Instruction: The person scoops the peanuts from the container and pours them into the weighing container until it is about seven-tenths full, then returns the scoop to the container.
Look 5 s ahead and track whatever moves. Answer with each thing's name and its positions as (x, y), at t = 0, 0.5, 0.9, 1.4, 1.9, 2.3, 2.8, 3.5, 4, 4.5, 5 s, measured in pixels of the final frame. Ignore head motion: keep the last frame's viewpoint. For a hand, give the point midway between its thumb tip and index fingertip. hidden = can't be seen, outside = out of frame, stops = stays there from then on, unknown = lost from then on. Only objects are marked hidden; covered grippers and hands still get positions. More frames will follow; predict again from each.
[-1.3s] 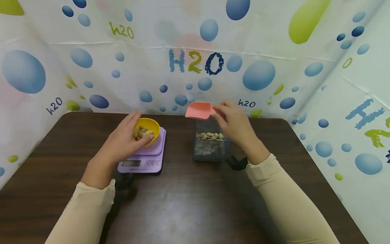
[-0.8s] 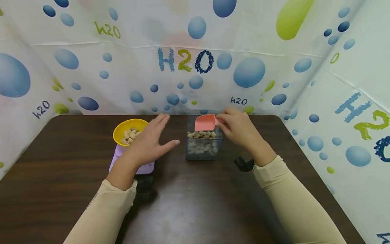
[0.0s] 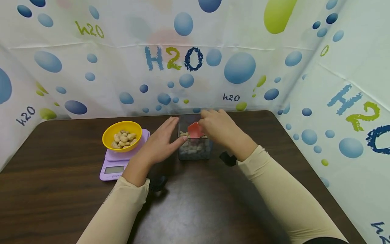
pink plastic scoop: (195, 129) (190, 131) (192, 131) (191, 130) (192, 131) (191, 130) (190, 130) (192, 124) (195, 119) (171, 114) (139, 120)
single beige peanut: hidden hidden hidden hidden hidden hidden hidden (181, 126) (184, 119) (158, 115) (126, 122)
right hand: (197, 129) (192, 132) (193, 131) (192, 130) (193, 130) (193, 129) (193, 128) (197, 123) (202, 118) (179, 113) (145, 120)

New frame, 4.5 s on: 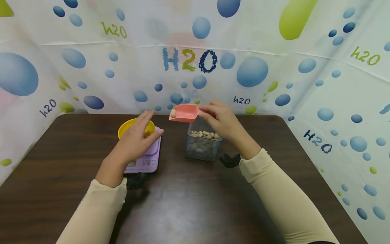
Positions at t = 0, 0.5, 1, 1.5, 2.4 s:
pink plastic scoop: (185, 113) (155, 117) (150, 123) (157, 118) (205, 129)
single beige peanut: (173, 113) (143, 118) (141, 126) hidden hidden
left hand: (154, 121) (125, 125) (128, 131) (128, 128) (187, 130)
right hand: (193, 113) (161, 117) (152, 122) (162, 119) (209, 128)

